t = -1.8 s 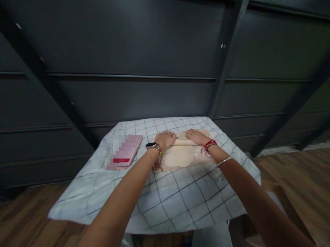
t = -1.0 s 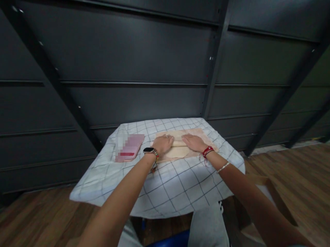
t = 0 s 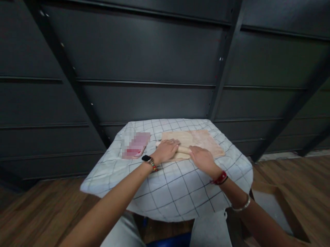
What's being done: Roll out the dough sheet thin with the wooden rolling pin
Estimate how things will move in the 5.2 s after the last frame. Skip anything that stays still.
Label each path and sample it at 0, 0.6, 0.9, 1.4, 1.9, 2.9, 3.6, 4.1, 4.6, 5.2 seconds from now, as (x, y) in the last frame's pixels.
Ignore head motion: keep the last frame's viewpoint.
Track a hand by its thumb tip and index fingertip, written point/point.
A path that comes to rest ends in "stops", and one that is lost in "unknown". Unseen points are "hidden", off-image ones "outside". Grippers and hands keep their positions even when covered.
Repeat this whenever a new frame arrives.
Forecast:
wooden rolling pin: (181, 149) (180, 151) (182, 149) (181, 150) (177, 153) (172, 152) (179, 149) stops
left hand: (179, 146)/(180, 145) (175, 142)/(177, 143) (175, 140)/(176, 142) (174, 140)/(174, 142) (171, 141)/(172, 141) (168, 141)/(172, 137) (167, 141)/(170, 140) (168, 140)/(170, 139) (168, 140)/(170, 139) (168, 142)/(169, 142)
right hand: (190, 152)/(190, 149) (189, 159)/(188, 153) (191, 155)/(192, 152) (189, 155)/(191, 154) (187, 159)/(185, 153) (183, 165)/(180, 157) (188, 155)/(194, 154) (188, 155)/(194, 155) (192, 151)/(199, 151) (193, 155)/(198, 151)

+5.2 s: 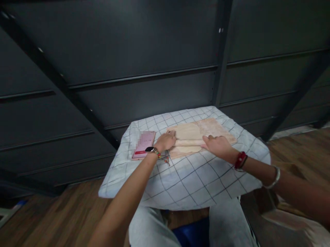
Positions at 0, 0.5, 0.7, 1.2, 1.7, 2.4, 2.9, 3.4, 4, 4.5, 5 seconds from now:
wooden rolling pin: (188, 143) (187, 141) (188, 141) (185, 136) (186, 141) (188, 141) (189, 144) (190, 138) (188, 139) (187, 137) (188, 139)
left hand: (174, 137)/(175, 137) (173, 139)/(173, 137) (174, 134)/(175, 130) (174, 134)/(177, 129) (176, 134)/(178, 127) (177, 137)/(178, 131) (179, 137)/(181, 134) (179, 136)/(181, 131) (177, 133)/(178, 129) unknown
right hand: (202, 147)/(207, 142) (199, 140)/(201, 134) (202, 146)/(205, 142) (192, 132)/(194, 133) (195, 137)/(192, 133) (198, 140)/(195, 139) (199, 140)/(195, 138) (201, 138)/(199, 140) (200, 136)/(199, 138) (200, 135)/(200, 137) (198, 142)/(199, 142)

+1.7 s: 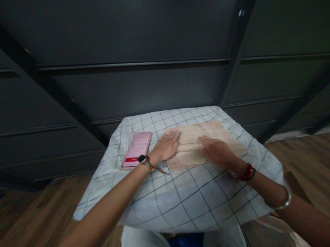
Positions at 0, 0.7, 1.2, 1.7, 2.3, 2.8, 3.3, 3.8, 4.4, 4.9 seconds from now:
wooden rolling pin: (188, 147) (191, 147) (192, 151) (193, 144) (191, 145) (190, 142) (191, 146) (193, 153) (191, 153) (192, 149)
left hand: (177, 138)/(179, 130) (178, 142)/(179, 135) (181, 143)/(182, 138) (181, 141)/(182, 134) (179, 137)/(179, 131) unknown
right hand: (201, 144)/(196, 139) (204, 148)/(199, 145) (205, 148)/(200, 145) (207, 146)/(204, 146) (205, 142)/(203, 144) (205, 142)/(204, 144) (203, 150)/(204, 150) (207, 159)/(205, 156) (210, 157)/(201, 152) (207, 153)/(199, 150)

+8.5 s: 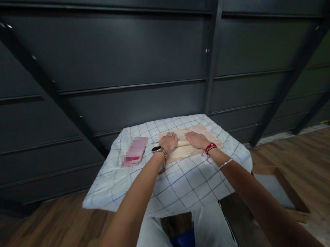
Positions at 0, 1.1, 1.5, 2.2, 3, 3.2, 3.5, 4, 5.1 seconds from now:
wooden rolling pin: (182, 143) (182, 148) (182, 148) (181, 148) (181, 148) (182, 148) (182, 148) (182, 148) (180, 149)
left hand: (176, 137)/(176, 136) (176, 148)/(177, 143) (176, 146)/(177, 142) (176, 145)/(177, 143) stops
right hand: (187, 137)/(184, 137) (191, 158)/(183, 152) (186, 156)/(185, 157) (187, 157)/(188, 159) (189, 156)/(190, 158) (193, 155)/(193, 157) (192, 154)/(191, 156) (192, 155)/(191, 156) (179, 136)/(180, 139)

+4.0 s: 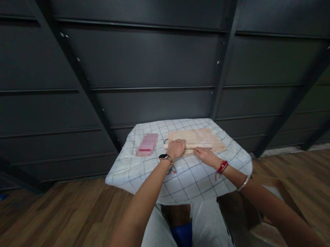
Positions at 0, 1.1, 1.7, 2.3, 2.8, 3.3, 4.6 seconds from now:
wooden rolling pin: (188, 146) (187, 147) (188, 146) (188, 146) (188, 146) (187, 146) (188, 139)
left hand: (184, 143)/(184, 143) (184, 144)/(184, 144) (184, 143)/(184, 143) (185, 143)/(184, 144) (184, 143)/(184, 143) (184, 143)/(184, 143) (183, 132)/(184, 133)
right hand: (197, 153)/(196, 155) (187, 136)/(187, 139) (193, 139)/(192, 141) (193, 153)/(194, 156) (194, 140)/(194, 142) (194, 138)/(191, 140) (191, 134)/(190, 135)

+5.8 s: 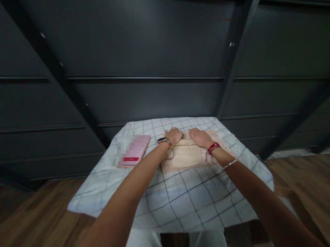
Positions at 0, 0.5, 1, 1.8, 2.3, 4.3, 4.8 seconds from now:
right hand: (191, 136)/(188, 134) (190, 141)/(186, 140) (187, 143)/(188, 146) (185, 140)/(186, 143) (189, 136)/(190, 138) (189, 143)/(186, 142) (188, 141)/(185, 143)

